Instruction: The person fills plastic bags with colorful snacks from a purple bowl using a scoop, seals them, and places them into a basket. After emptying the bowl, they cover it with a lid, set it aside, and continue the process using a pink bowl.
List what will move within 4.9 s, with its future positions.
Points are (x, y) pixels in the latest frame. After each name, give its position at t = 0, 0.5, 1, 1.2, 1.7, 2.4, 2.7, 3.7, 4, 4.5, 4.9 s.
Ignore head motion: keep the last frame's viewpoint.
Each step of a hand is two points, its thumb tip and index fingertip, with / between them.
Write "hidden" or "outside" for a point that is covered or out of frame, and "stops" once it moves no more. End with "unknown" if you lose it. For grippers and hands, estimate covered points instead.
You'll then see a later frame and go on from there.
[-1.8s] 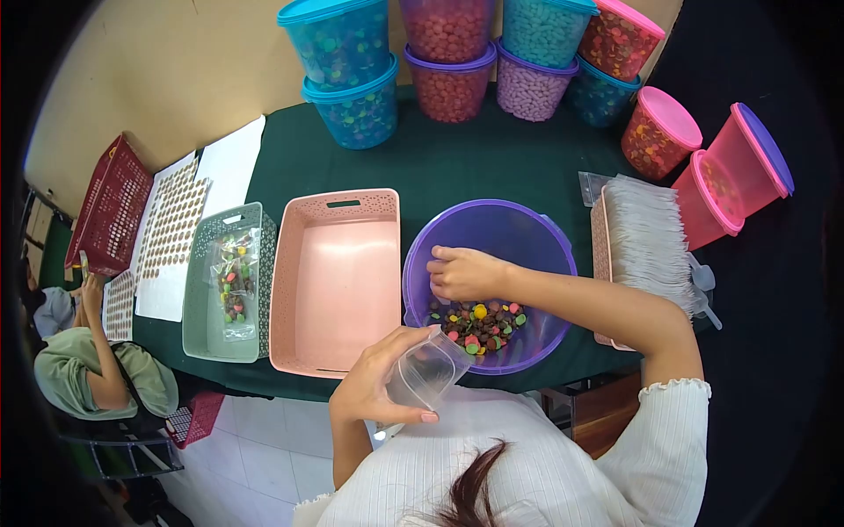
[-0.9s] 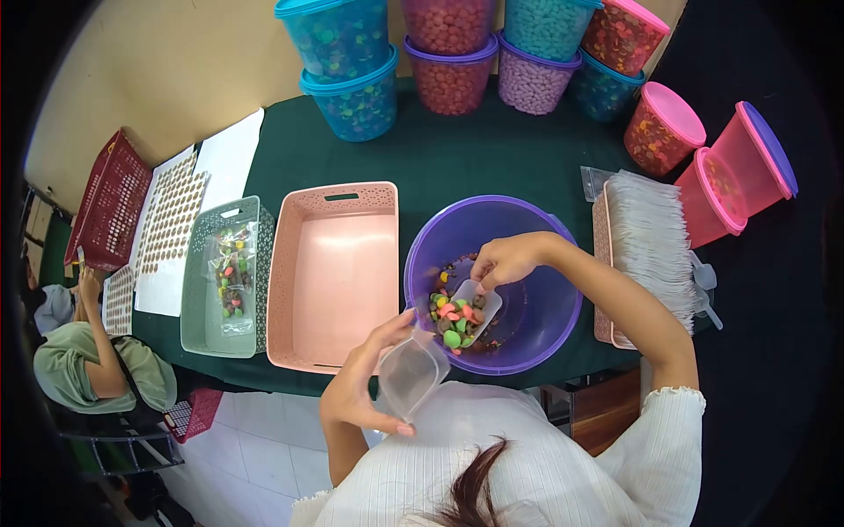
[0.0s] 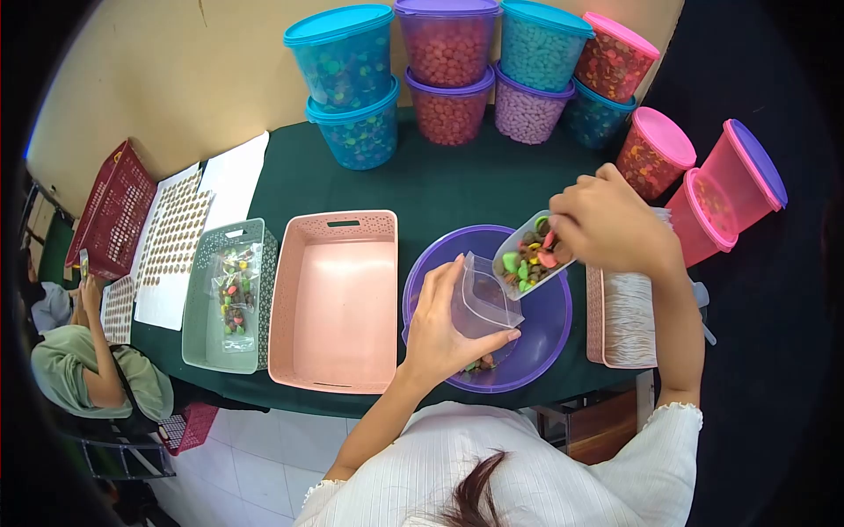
translucent plastic scoop: (535, 253) (545, 194) (505, 307) (466, 317) (471, 312) (573, 213) (588, 214) (493, 297) (464, 286) (456, 329) (501, 291)
clear zip bag: (484, 300) (400, 312) (374, 386) (402, 387) (396, 389) (503, 275) (512, 289) (361, 344) (369, 368) (379, 365) (410, 340)
left hand: (510, 335)/(461, 258) (370, 332)/(341, 250) (380, 452)/(368, 329) (401, 445)/(394, 337) (393, 453)/(392, 337) (532, 332)/(467, 230) (537, 339)/(489, 243) (269, 334)/(359, 268) (293, 356)/(376, 302) (303, 349)/(388, 301) (436, 390)/(398, 299)
right hand: (553, 231)/(565, 231) (585, 174)/(597, 181) (512, 308)/(510, 300) (489, 317)/(493, 316) (487, 296)/(492, 301) (591, 186)/(610, 205) (603, 187)/(618, 211) (512, 295)/(514, 282) (478, 294)/(479, 282) (466, 314)/(468, 312) (518, 271)/(523, 278)

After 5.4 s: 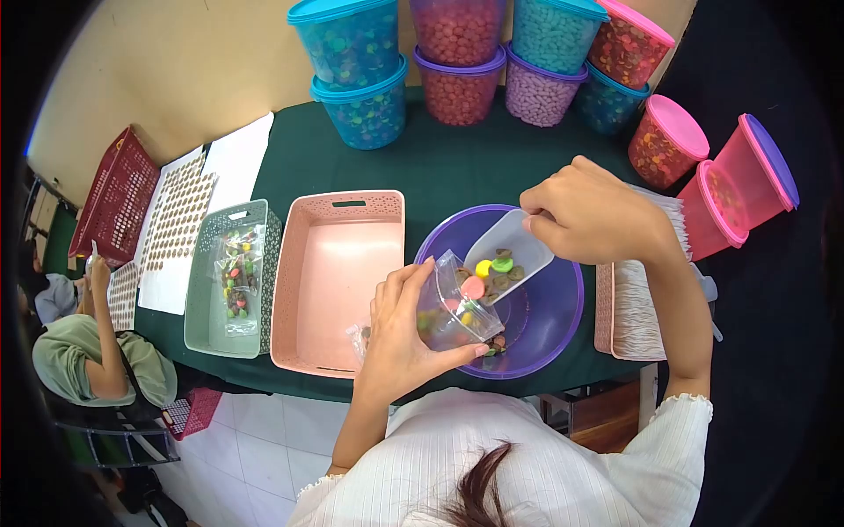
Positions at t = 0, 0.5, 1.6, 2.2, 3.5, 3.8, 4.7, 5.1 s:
translucent plastic scoop: (509, 254) (521, 245) hidden (483, 314) stops
clear zip bag: (448, 310) (448, 306) (470, 339) (481, 354) (477, 341) (201, 277) (255, 314) (255, 314)
left hand: (479, 349)/(432, 266) (477, 351)/(430, 265) (445, 288)/(452, 285) (478, 313)/(475, 305) (431, 300)/(441, 291) (196, 321)/(198, 306) (363, 314)/(374, 288) (444, 322)/(417, 271)
right hand: (549, 224)/(555, 231) (558, 217)/(565, 229) (508, 291)/(495, 292) (494, 307)/(487, 309) (530, 305)/(516, 284) (616, 308)/(609, 291) (649, 281)/(647, 278) (650, 288)/(646, 280)

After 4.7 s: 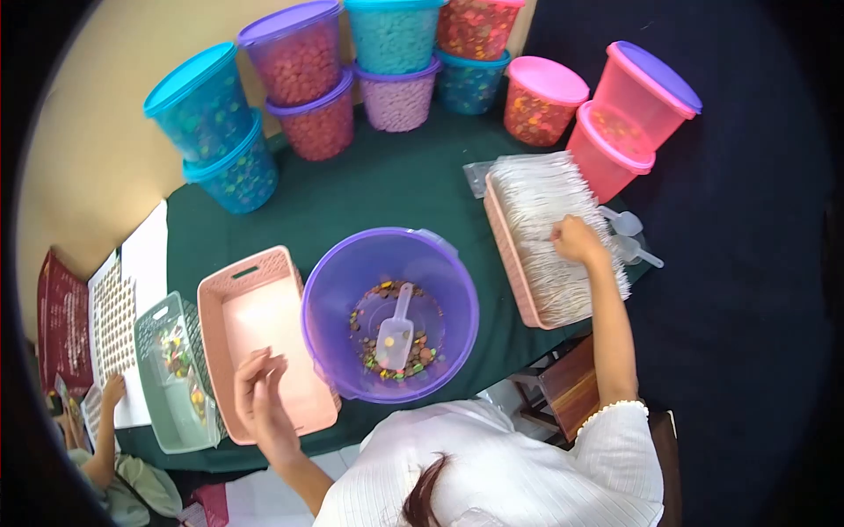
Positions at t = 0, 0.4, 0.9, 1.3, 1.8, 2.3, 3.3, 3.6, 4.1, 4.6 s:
purple plastic bowl: (390, 315) (388, 315) (426, 348) (418, 351) (409, 343) (395, 325) stops
translucent plastic scoop: (396, 335) (396, 335) (410, 343) (404, 328) (435, 339) (403, 310) (398, 329) stops
clear zip bag: hidden hidden hidden hidden hidden hidden hidden (544, 202) (374, 277) (312, 305)
left hand: (258, 383)/(262, 356) (343, 364)/(303, 324) (364, 402)/(327, 365) (366, 403)/(336, 369) (351, 396)/(313, 355) (336, 361)/(299, 310) (282, 352)/(265, 324) (308, 362)/(293, 323) (357, 375)/(360, 370) (296, 391)/(305, 375)
right hand: (555, 243)/(553, 241) (558, 250)/(552, 243) (433, 350)/(420, 335) (433, 326)/(426, 323) (454, 339)/(455, 337) (432, 313)/(417, 304) (575, 239)/(573, 236) (589, 194)/(586, 189) (464, 275)/(418, 211) (344, 411)/(328, 346)

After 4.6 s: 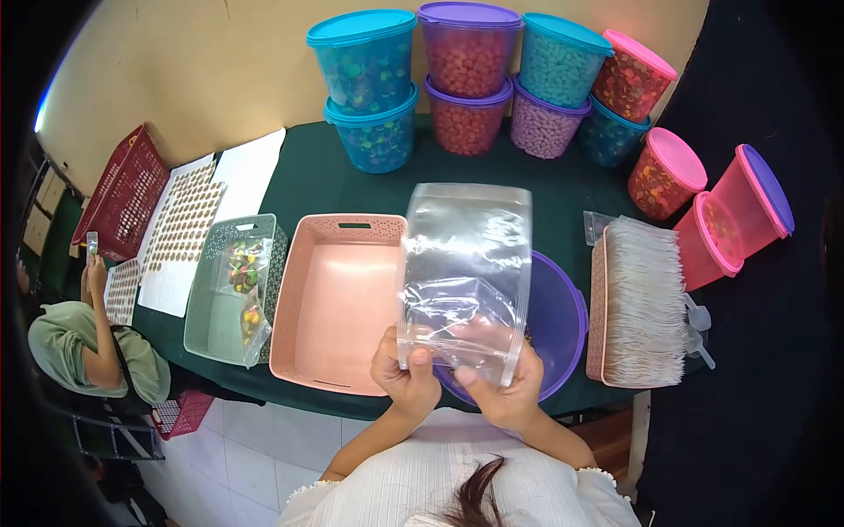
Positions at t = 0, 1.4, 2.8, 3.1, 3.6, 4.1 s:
purple plastic bowl: (514, 327) (514, 327) (496, 313) (492, 311) (477, 306) (483, 307)
translucent plastic scoop: (487, 334) (487, 334) (486, 337) (461, 345) (479, 345) (464, 324)
clear zip bag: (466, 281) (425, 390) (396, 337) (391, 326) (383, 285) (381, 319)
left hand: (415, 351)/(420, 341) (434, 427)/(433, 347) (389, 362)/(409, 293) (387, 351)/(406, 285) (367, 290)/(402, 244) (367, 352)/(400, 281)
right hand: (452, 385)/(469, 322) (510, 333)/(511, 321) (509, 345)/(509, 338) (479, 343)/(474, 337) (498, 352)/(493, 347) (486, 332)/(481, 324)

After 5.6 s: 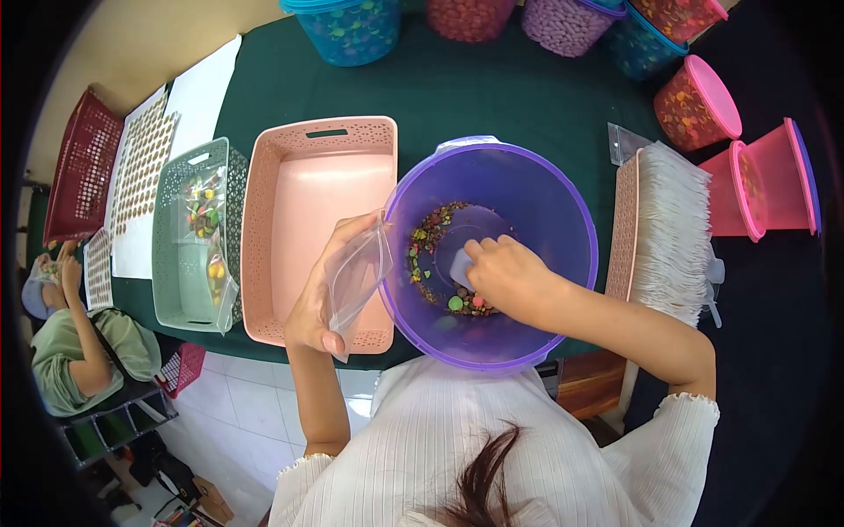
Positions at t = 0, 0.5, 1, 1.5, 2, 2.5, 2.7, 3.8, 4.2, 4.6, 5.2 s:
translucent plastic scoop: (463, 267) (459, 256) (444, 294) (479, 294) (478, 301) (525, 247) (488, 284) (454, 290) (498, 274) (473, 298) (454, 330)
clear zip bag: (356, 283) (358, 336) (359, 332) (367, 329) (388, 356) (395, 347) (417, 343) (417, 355) (420, 351) (439, 335) (429, 381)
left hand: (343, 363)/(371, 214) (347, 417)/(370, 266) (347, 410)/(373, 260) (361, 414)/(374, 260) (422, 404)/(367, 298) (466, 374)/(402, 285) (442, 383)/(382, 288) (438, 402)/(403, 304) (452, 399)/(394, 296) (487, 359)/(418, 278) (446, 391)/(423, 293)
right hand: (492, 284)/(487, 275) (473, 245)/(477, 240) (437, 280)/(442, 277) (482, 264)/(477, 263) (490, 279)/(486, 278) (456, 340)/(461, 314) (533, 274)/(542, 253) (473, 271)/(478, 265) (514, 239)/(513, 243) (519, 269)/(527, 262) (490, 299)/(489, 280)

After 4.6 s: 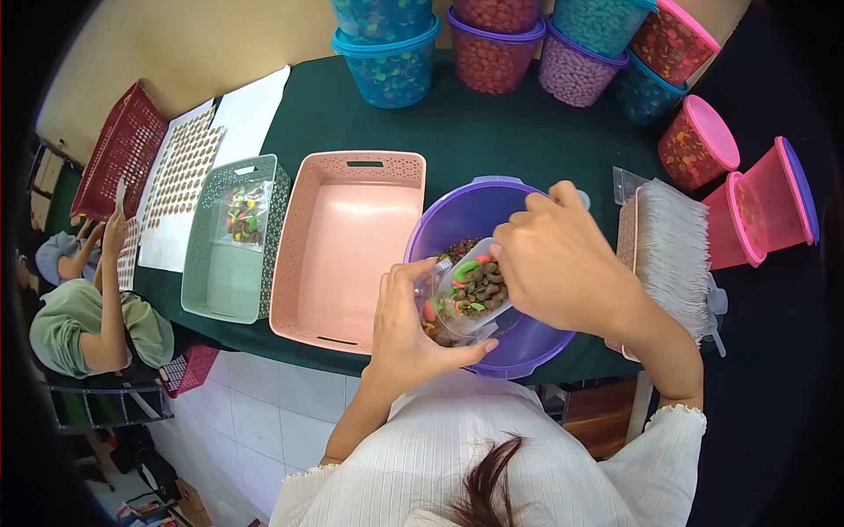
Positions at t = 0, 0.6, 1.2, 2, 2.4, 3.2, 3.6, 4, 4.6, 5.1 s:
translucent plastic scoop: (477, 283) (461, 295) (472, 256) (500, 261) (494, 311) (471, 301) (460, 273) (466, 306) (484, 239) (519, 289)
clear zip bag: (448, 316) (437, 349) (413, 369) (400, 348) (393, 339) (395, 338) (395, 337) (392, 341) (439, 371) (429, 368)
left hand: (488, 344)/(436, 266) (451, 355)/(439, 277) (451, 370)/(447, 295) (386, 359)/(405, 314) (358, 347)/(392, 304) (361, 350)/(401, 307) (360, 348)/(401, 305) (331, 322)/(404, 303) (364, 289)/(469, 298) (385, 324)/(449, 297)
right hand: (514, 259)/(521, 257) (488, 270)/(489, 259) (464, 346)/(460, 324) (506, 261)/(511, 256) (504, 294)/(497, 294) (497, 303)/(490, 296) (478, 282)/(474, 272) (492, 289)/(483, 284) (508, 199)/(510, 189) (530, 276)/(521, 262)

